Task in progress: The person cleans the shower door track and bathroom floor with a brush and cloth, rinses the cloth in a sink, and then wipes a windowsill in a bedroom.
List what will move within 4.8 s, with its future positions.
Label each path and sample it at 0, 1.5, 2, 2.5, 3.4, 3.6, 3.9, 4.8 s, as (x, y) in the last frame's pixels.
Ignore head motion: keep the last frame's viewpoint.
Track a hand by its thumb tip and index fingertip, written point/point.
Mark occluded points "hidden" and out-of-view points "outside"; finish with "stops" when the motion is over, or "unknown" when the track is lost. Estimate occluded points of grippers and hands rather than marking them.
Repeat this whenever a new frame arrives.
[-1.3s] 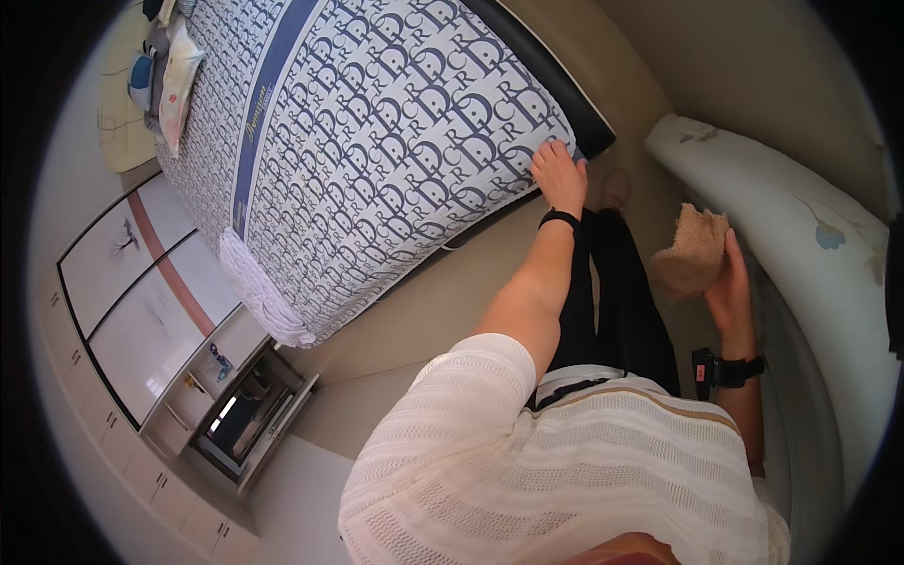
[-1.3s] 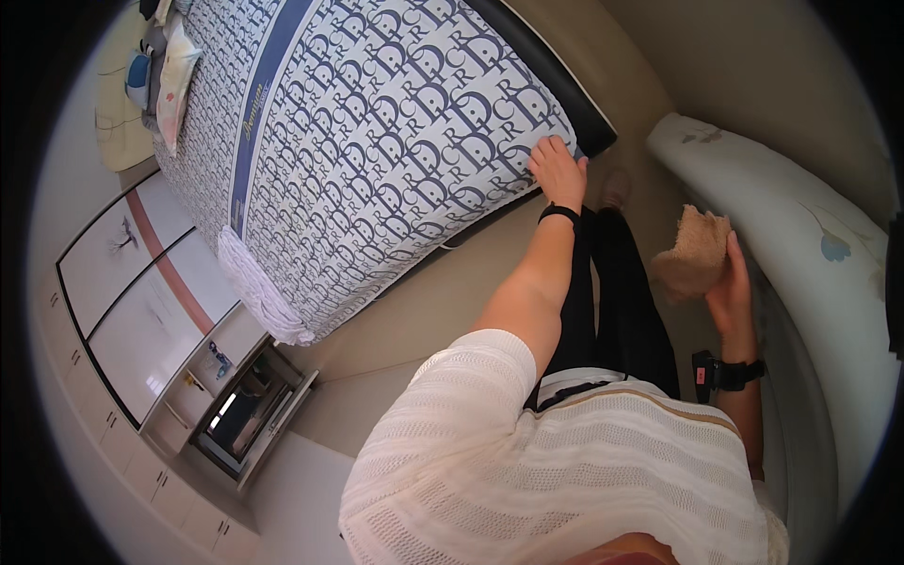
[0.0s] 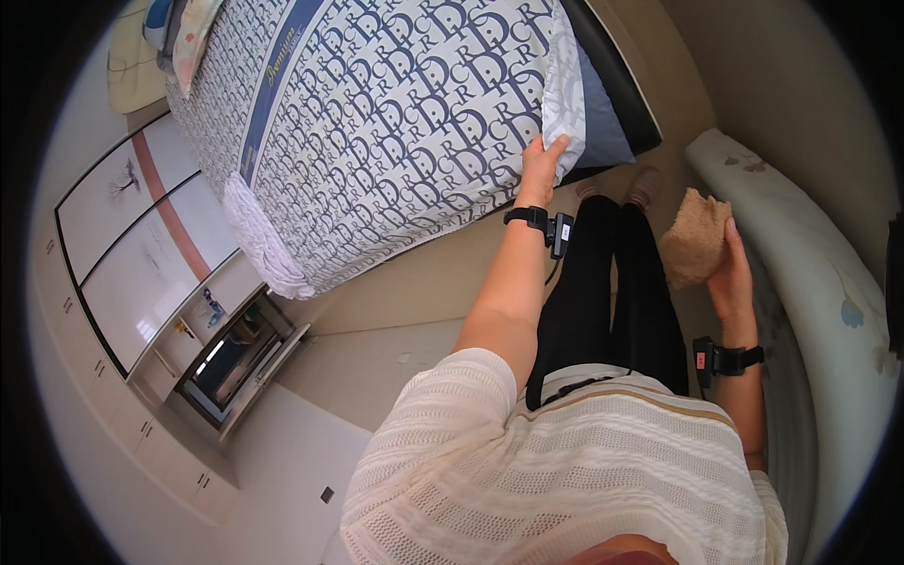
blue and white patterned bed sheet: (360, 120) (344, 53) stops
left hand: (567, 137)/(563, 128) (567, 148)/(572, 138) (571, 144)/(577, 137) (618, 116)/(620, 110) unknown

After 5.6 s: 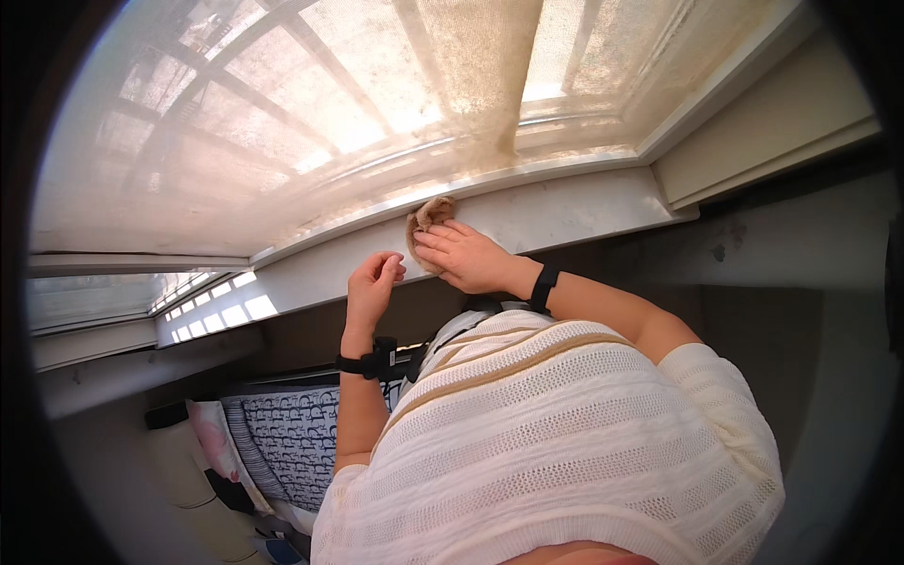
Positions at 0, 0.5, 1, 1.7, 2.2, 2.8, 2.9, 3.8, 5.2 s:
brown cleaning cloth: (428, 227) (643, 185) (642, 189) (361, 250) (432, 228) (381, 248) (361, 251) (288, 281) (651, 187)
left hand: (391, 261)/(399, 263) (422, 253)/(426, 252) (394, 242)/(394, 237) (345, 290)/(346, 285) (343, 319)/(345, 314) (326, 282)/(330, 278) (313, 280)/(317, 276) (269, 287)/(274, 282) (348, 263)/(352, 255)
right hand: (447, 274)/(424, 249) (627, 221)/(629, 193) (625, 226)/(629, 190) (385, 271)/(362, 255) (470, 263)/(433, 241) (416, 275)/(382, 259) (395, 280)/(360, 263) (313, 307)/(290, 294) (651, 200)/(650, 200)

